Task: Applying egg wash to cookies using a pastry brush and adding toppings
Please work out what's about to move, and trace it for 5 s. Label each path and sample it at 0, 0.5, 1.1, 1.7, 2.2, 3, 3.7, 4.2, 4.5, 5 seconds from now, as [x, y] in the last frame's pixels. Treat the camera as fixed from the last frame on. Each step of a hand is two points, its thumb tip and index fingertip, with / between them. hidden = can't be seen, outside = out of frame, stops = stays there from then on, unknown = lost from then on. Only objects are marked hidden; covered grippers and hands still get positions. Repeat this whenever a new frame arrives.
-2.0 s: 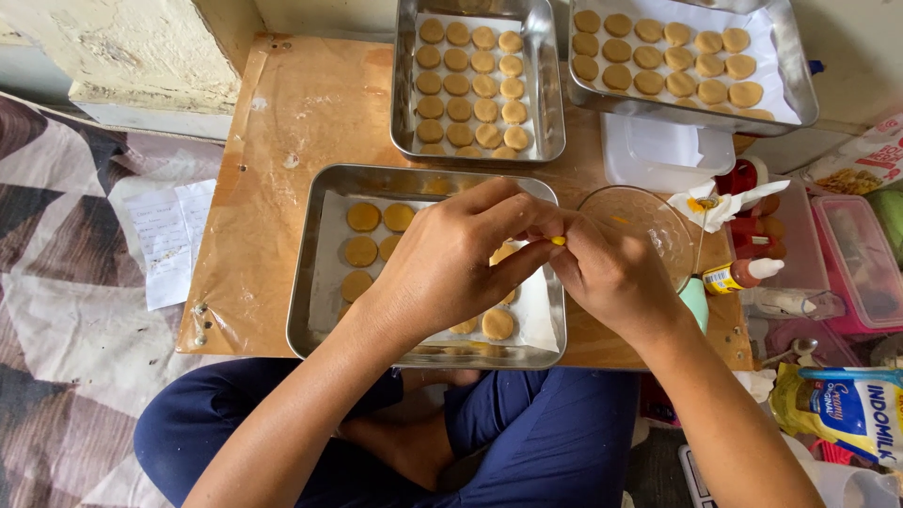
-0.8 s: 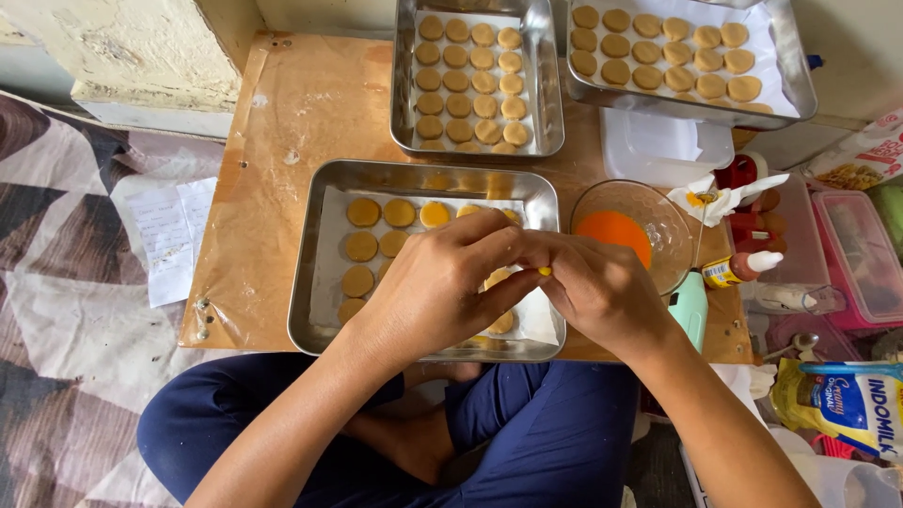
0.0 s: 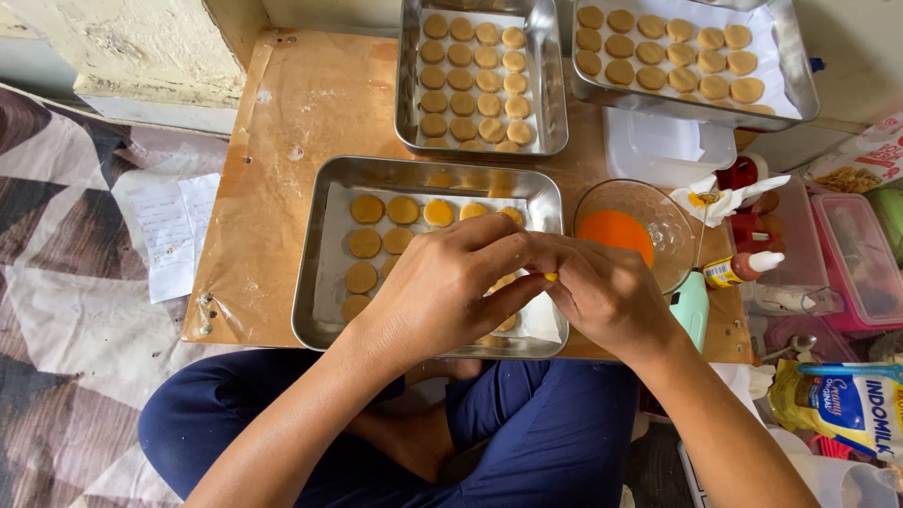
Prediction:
yellow pastry brush: [550, 277] [552, 278] [557, 264] [556, 251] [559, 257] [561, 282] [566, 280] [550, 259] [554, 275] [544, 266]
left hand: [542, 273]/[538, 261] [543, 272]/[542, 265] [547, 262]/[545, 254] [546, 250]/[541, 243] [548, 256]/[546, 250] [552, 280]/[549, 270] [557, 277]/[555, 266] [540, 257]/[538, 252] [542, 274]/[541, 260] [534, 263]/[532, 257]
right hand: [547, 259]/[534, 247] [544, 262]/[536, 248] [554, 253]/[544, 239] [552, 240]/[543, 226] [555, 240]/[539, 227] [556, 267]/[545, 249] [562, 261]/[551, 250] [545, 245]/[533, 233] [546, 259]/[536, 244] [535, 251]/[527, 236]

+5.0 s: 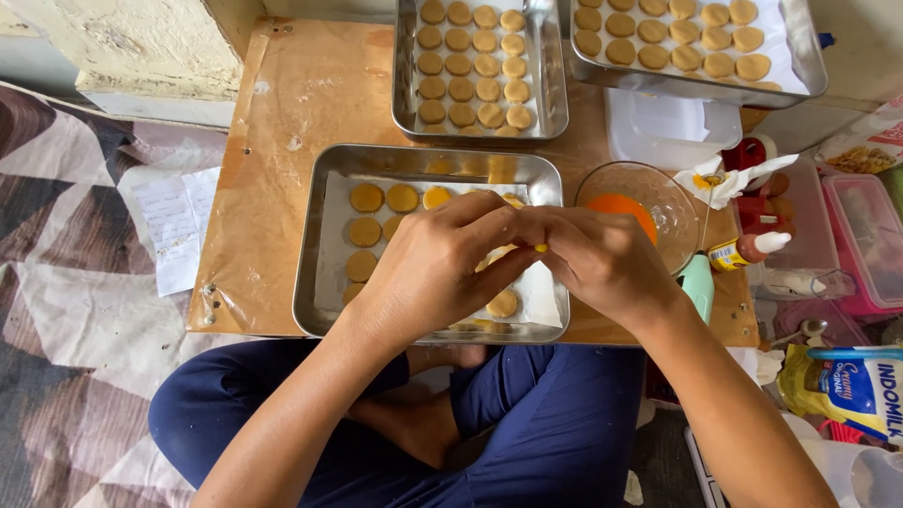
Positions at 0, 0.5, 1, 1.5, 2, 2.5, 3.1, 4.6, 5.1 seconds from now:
yellow pastry brush: [540, 248] [554, 243] [555, 245] [549, 243] [557, 231] [559, 237] [556, 236] [585, 222] [638, 220]
left hand: [529, 245]/[526, 239] [539, 237]/[536, 235] [545, 242]/[549, 232] [535, 239]/[533, 234] [544, 227]/[530, 224] [546, 234]/[542, 231] [543, 233]/[544, 224] [573, 223]/[581, 210] [627, 217]/[642, 200]
right hand: [532, 235]/[523, 219] [544, 232]/[540, 216] [545, 239]/[546, 221] [549, 231]/[537, 219] [550, 219]/[544, 211] [552, 226]/[548, 217] [547, 228]/[542, 210] [578, 210]/[577, 205] [611, 211]/[614, 203]

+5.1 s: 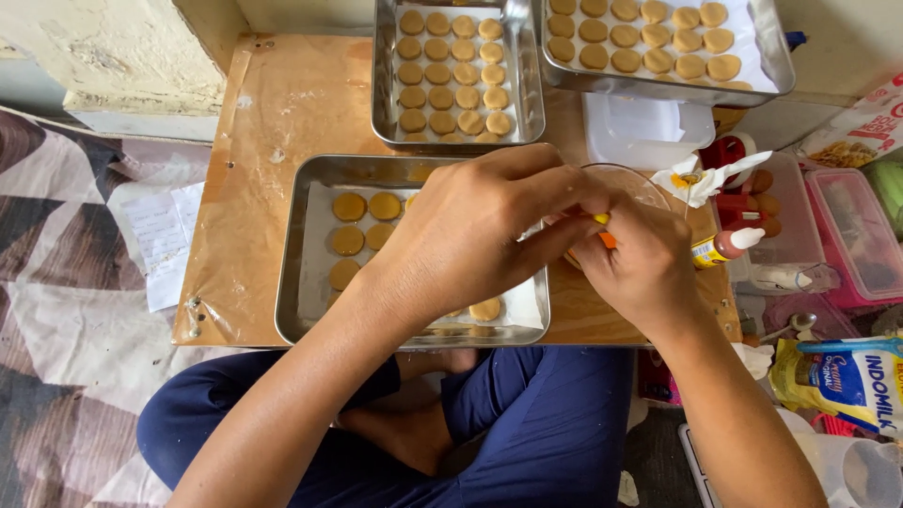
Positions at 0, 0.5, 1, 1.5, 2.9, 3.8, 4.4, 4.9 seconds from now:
yellow pastry brush: [601, 219] [782, 263] [663, 246] [647, 235] [734, 249] [617, 280] [541, 292] [487, 283]
left hand: [584, 215]/[596, 198] [775, 249]/[799, 235] [721, 248]/[737, 231] [704, 232]/[722, 217] [732, 243]/[732, 231] [590, 269]/[594, 266] [521, 292]/[526, 282] [510, 342]/[509, 331]
right hand: [580, 211]/[582, 203] [732, 229]/[750, 247] [684, 254]/[700, 261] [667, 249]/[678, 253] [699, 234]/[712, 253] [605, 260]/[622, 295] [526, 274]/[525, 258] [506, 318]/[501, 294]

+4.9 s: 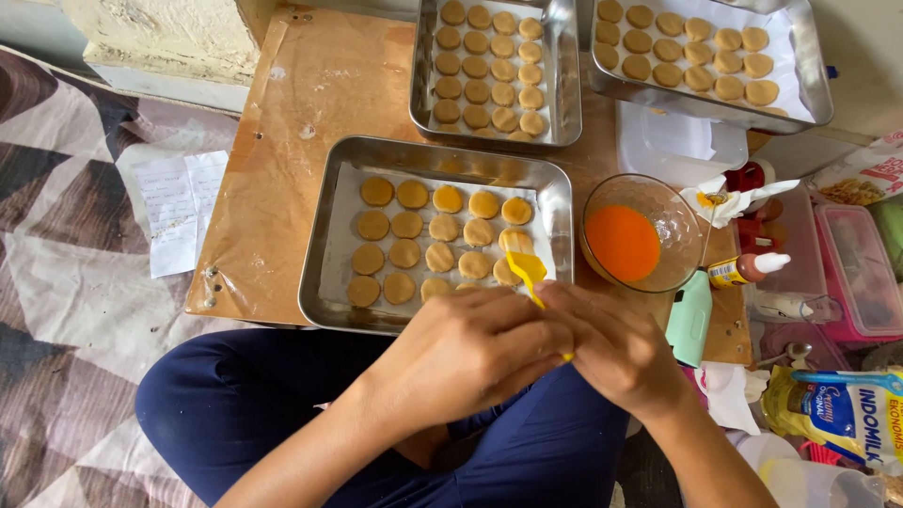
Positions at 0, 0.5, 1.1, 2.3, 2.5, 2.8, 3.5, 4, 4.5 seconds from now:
left hand: [562, 349]/[559, 337] [547, 375]/[554, 380] [542, 389]/[549, 388] [537, 373]/[551, 370] [536, 391]/[550, 388] [544, 379]/[557, 379] [541, 397]/[557, 391] [526, 382]/[540, 382] [539, 367]/[545, 363]
right hand: [543, 323]/[543, 298] [539, 352]/[537, 340] [532, 358]/[528, 346] [529, 346]/[525, 337] [530, 361]/[526, 349] [534, 352]/[534, 341] [533, 364]/[528, 353] [519, 358]/[515, 345] [526, 343]/[525, 333]

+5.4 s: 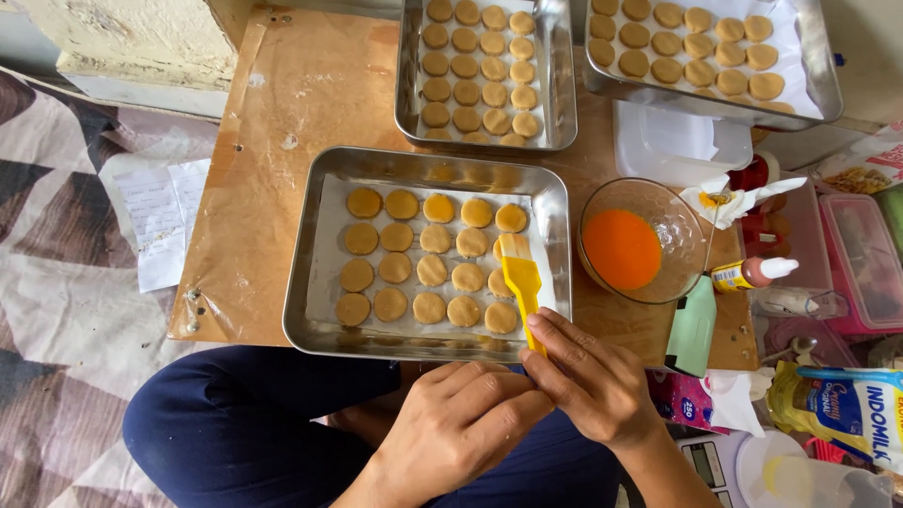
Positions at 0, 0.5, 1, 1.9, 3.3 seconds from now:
yellow pastry brush: [526, 296] [519, 318] [515, 313] [650, 330] [702, 324]
left hand: [533, 407]/[552, 391] [527, 455]/[552, 436] [527, 430]/[546, 424] [663, 477]/[710, 482] [773, 452]/[827, 422]
right hand: [531, 364]/[526, 355] [526, 393]/[522, 384] [519, 386]/[515, 378] [657, 406]/[668, 411] [737, 381]/[771, 376]

